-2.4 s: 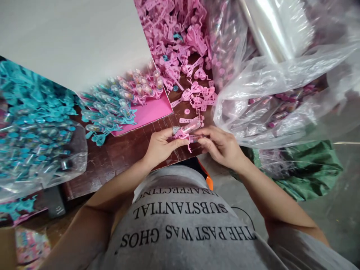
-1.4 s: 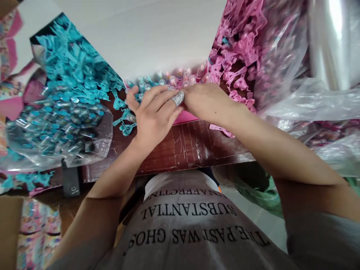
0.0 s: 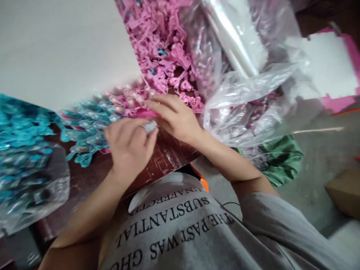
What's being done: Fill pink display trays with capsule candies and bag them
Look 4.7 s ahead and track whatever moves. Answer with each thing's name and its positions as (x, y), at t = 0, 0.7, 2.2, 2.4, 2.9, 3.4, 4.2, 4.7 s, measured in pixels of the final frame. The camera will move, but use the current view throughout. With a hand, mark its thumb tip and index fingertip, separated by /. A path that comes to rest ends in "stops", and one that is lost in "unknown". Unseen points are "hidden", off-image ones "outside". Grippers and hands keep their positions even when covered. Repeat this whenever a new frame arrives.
second pair of pink-handled capsule candies: hidden (186, 134) (189, 137) (185, 138) (194, 147) (184, 143) (152, 98) (168, 110)
left hand: (155, 131)/(155, 132) (185, 135)/(187, 135) (199, 146)/(189, 142) (194, 145)/(187, 144) (199, 156)/(194, 152) (179, 150)/(171, 148) (139, 118)/(136, 116) (161, 122)/(150, 127)
right hand: (155, 115)/(144, 103) (234, 110)/(232, 109) (250, 126)/(251, 125) (251, 128)/(250, 124) (203, 157)/(196, 149) (184, 157)/(177, 139) (147, 107)/(148, 93) (168, 137)/(154, 101)

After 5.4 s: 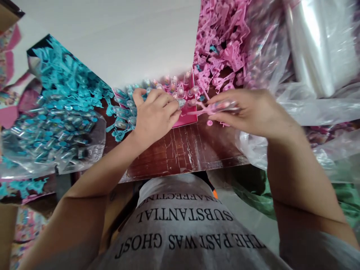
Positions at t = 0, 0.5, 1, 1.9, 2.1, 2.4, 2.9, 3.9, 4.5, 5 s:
second pair of pink-handled capsule candies: (218, 108) (190, 102) (191, 101) (188, 99) (191, 96) (188, 94) hidden hidden hidden hidden
third pair of pink-handled capsule candies: hidden hidden hidden hidden hidden hidden hidden (209, 120) (209, 146) (213, 150)
left hand: (182, 110)/(175, 114) (169, 105)/(169, 110) (168, 105)/(167, 111) (181, 104)/(178, 104) (182, 104)/(177, 106) (181, 103)/(181, 99) (199, 111)/(201, 93) (228, 136)/(218, 128) (211, 152)/(216, 145) (218, 153)/(219, 152)
right hand: (207, 113)/(202, 103) (194, 103)/(192, 103) (191, 105)/(190, 106) (190, 101)/(185, 96) (193, 100)/(191, 97) (192, 87)/(191, 76) (239, 91)/(238, 70) (289, 140)/(302, 124) (232, 150)/(230, 141) (227, 152)/(222, 157)

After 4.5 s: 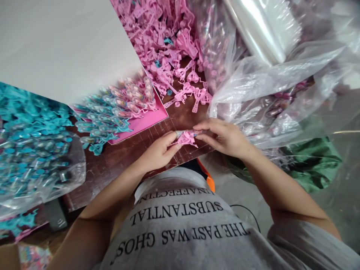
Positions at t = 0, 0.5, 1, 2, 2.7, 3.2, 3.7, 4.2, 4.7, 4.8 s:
third pair of pink-handled capsule candies: (187, 138) (191, 141) (175, 132) (180, 148) (153, 119) (140, 112) (148, 120) (156, 127) stops
fourth pair of pink-handled capsule candies: hidden hidden hidden hidden hidden hidden hidden (200, 97) (200, 104) (200, 124)
left hand: (182, 144)/(185, 136) (185, 143)/(189, 142) (180, 138)/(179, 133) (170, 150)/(169, 149) (137, 144)/(125, 137) (131, 126)/(132, 127) (144, 129)/(141, 127) (190, 107)/(193, 101) (188, 115)/(192, 108) (191, 128)/(196, 123)
right hand: (198, 137)/(193, 130) (191, 140)/(192, 146) (279, 105)/(273, 104) (176, 145)/(181, 156) (140, 133)/(142, 128) (137, 125)/(135, 117) (156, 111)/(149, 93) (279, 100)/(283, 103) (244, 126)/(250, 113) (233, 131)/(234, 120)

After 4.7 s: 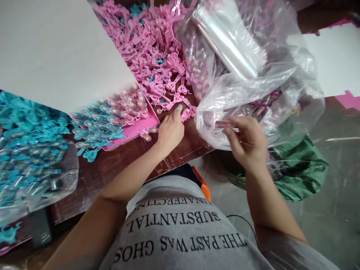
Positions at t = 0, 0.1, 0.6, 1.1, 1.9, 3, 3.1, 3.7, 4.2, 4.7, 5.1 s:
fourth pair of pink-handled capsule candies: (188, 113) (188, 131) (189, 142) (198, 144) (190, 146) (169, 114) (161, 115) (152, 112) (150, 117) (152, 115) hidden
left hand: (178, 123)/(181, 117) (180, 134)/(185, 130) (185, 143)/(187, 146) (189, 145)/(189, 147) (193, 154)/(190, 152) (136, 136)/(140, 135) (128, 135)/(129, 137) (136, 127)/(136, 125) (132, 145)/(120, 147) (140, 131)/(135, 130) (133, 122)/(135, 110)
right hand: (223, 131)/(226, 119) (214, 135)/(213, 125) (199, 146)/(192, 139) (217, 126)/(208, 143) (198, 158)/(192, 149) (163, 120)/(171, 102) (156, 124)/(162, 105) (140, 122)/(151, 104) (138, 125)/(152, 110) (140, 126)/(150, 110) (137, 124)/(128, 105)

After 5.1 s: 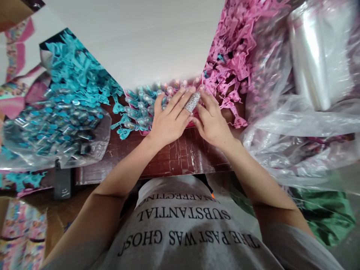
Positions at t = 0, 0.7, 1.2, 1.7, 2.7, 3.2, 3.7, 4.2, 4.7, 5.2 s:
pink display box with printed lid: (164, 89) (164, 89) (164, 89) (164, 89) (164, 89) (164, 89) (171, 116) (168, 99) (164, 94) (166, 101)
left hand: (189, 116)/(193, 103) (174, 131)/(157, 120) (173, 136)/(169, 135) (174, 134)/(169, 133) (153, 131)/(104, 106) (108, 124)/(91, 94) (115, 127)/(114, 122) (120, 103)/(115, 103) (163, 128)/(162, 126) (156, 127)/(156, 125)
right hand: (193, 120)/(192, 96) (189, 126)/(189, 102) (203, 131)/(205, 105) (210, 140)/(199, 126) (192, 115)/(202, 85) (217, 91)/(231, 54) (212, 121)/(217, 118) (205, 104)/(207, 104) (200, 103)/(205, 105) (201, 110)/(204, 112)

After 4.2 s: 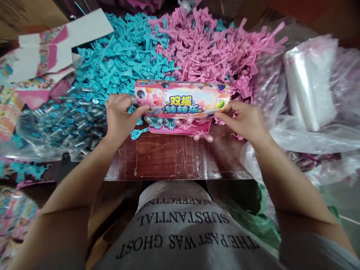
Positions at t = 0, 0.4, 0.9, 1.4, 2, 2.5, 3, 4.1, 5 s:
left hand: (143, 106)/(136, 105) (176, 132)/(175, 130) (172, 130)/(171, 129) (171, 125)/(170, 125) (178, 134)/(171, 131) (140, 106)/(134, 107) (142, 117)/(136, 122) (140, 128)/(131, 113) (194, 128)/(194, 127)
right hand: (216, 114)/(218, 114) (214, 113)/(218, 115) (212, 119)/(215, 121) (211, 118)/(213, 120) (210, 123)/(212, 124) (210, 123)/(212, 124) (210, 125)/(212, 127) (215, 134)/(218, 124) (198, 131)/(200, 113)

